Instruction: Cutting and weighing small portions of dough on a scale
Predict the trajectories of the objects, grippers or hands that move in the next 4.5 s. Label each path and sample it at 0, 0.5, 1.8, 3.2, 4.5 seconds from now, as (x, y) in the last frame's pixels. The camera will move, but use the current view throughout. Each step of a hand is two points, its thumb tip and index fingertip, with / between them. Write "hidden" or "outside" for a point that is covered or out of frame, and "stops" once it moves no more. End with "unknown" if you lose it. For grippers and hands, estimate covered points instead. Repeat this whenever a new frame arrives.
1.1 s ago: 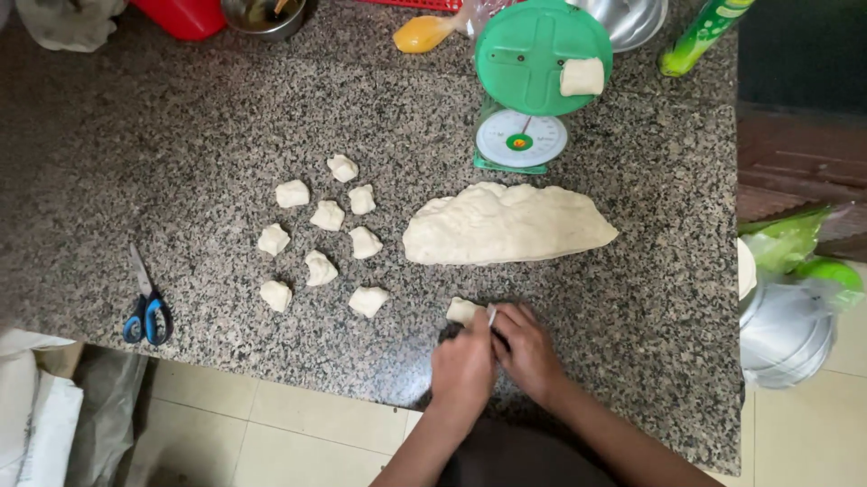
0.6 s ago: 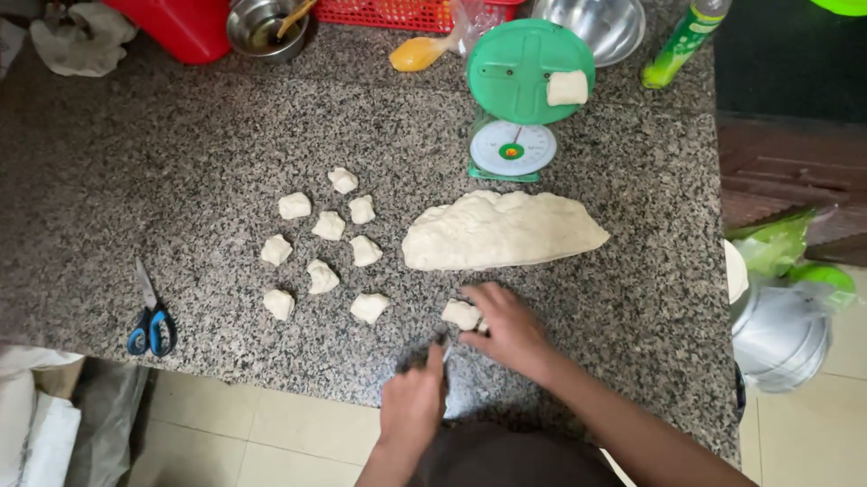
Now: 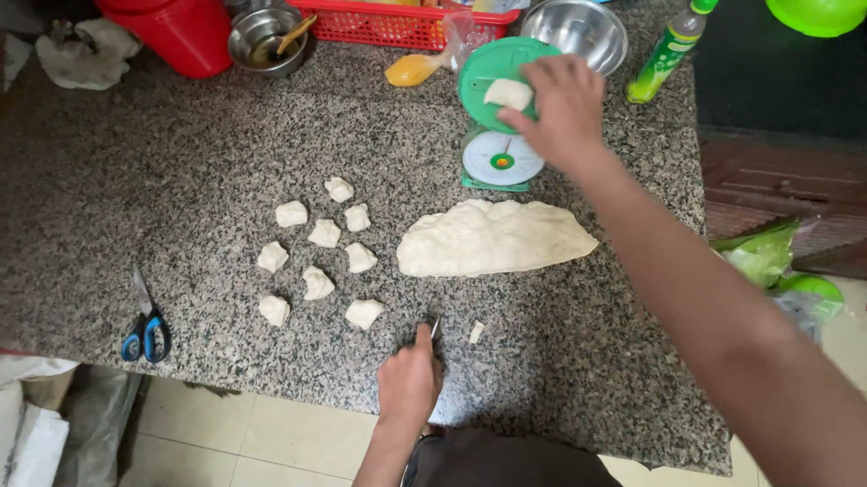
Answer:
small dough piece: (508, 93) (508, 93) (508, 93) hidden (384, 318)
squarish dough piece: (522, 189) (495, 267) (573, 92) (563, 75) (563, 75)
white plastic dough scraper: (433, 331) (425, 334) (430, 329) (602, 223) (471, 349)
left hand: (422, 360)/(423, 337) (421, 355)/(418, 337) (420, 354)/(422, 333) (617, 255)/(591, 230) (164, 329)/(106, 308)
right hand: (496, 112)/(516, 73) (509, 274)/(495, 254) (572, 105)/(567, 70) (620, 266)/(601, 227) (394, 304)/(391, 298)

